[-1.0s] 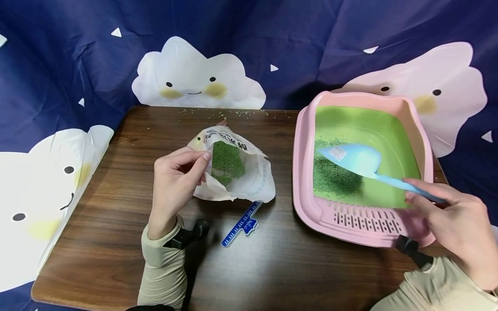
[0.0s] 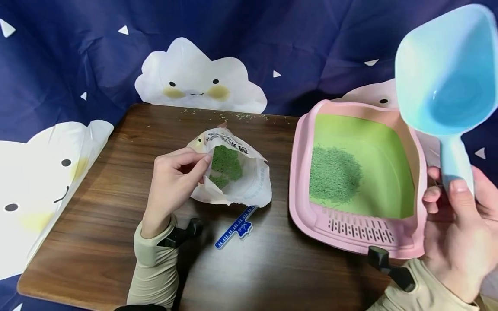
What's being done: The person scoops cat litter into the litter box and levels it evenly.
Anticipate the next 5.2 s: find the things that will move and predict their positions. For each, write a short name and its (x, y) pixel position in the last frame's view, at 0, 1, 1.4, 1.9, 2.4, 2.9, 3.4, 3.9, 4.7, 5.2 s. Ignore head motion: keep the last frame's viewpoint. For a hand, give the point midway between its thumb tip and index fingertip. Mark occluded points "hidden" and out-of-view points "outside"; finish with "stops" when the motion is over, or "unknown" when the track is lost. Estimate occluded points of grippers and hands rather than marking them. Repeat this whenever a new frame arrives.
light blue plastic scoop: (449, 99) (272, 148) (271, 155) stops
printed cat litter bag: (230, 168) (209, 188) (207, 197) (205, 201) (205, 201) (205, 201) (204, 202) (203, 202) (199, 198) (192, 184)
left hand: (216, 163) (191, 195) (197, 227) (193, 245) (163, 209) (166, 212) (170, 227) (169, 233) (160, 224) (148, 208)
right hand: (457, 175) (278, 175) (275, 177) (272, 178) (272, 178) (271, 176) (266, 176) (259, 183) (250, 186) (247, 173)

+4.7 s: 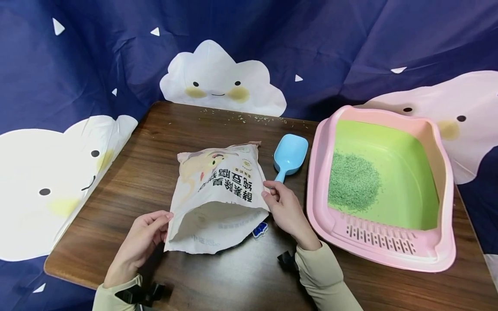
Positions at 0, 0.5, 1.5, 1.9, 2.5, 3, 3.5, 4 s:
printed cat litter bag: (219, 195) (213, 181) (211, 172) stops
left hand: (180, 218) (169, 202) (163, 190) (163, 191) (161, 188) (167, 188) (166, 184) (163, 185)
right hand: (269, 187) (266, 174) (270, 164) (269, 165) (263, 171) (266, 170) (266, 170) (264, 174)

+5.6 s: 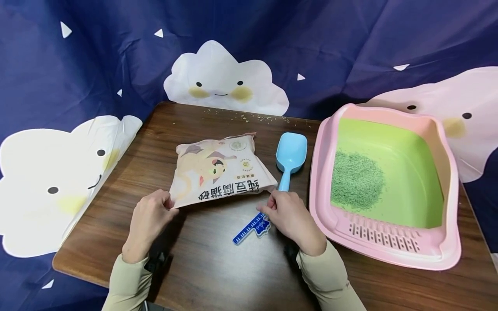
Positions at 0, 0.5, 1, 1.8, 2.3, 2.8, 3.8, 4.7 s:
dark blue bag clip: (254, 224) (254, 224) (254, 221) (250, 219) (236, 232) (222, 233) (217, 211) hidden
left hand: (177, 210) (182, 217) (189, 224) (192, 222) (191, 221) (189, 219) (196, 222) unknown
right hand: (269, 209) (268, 230) (265, 226) (261, 223) (248, 233) (237, 234) (232, 215) unknown

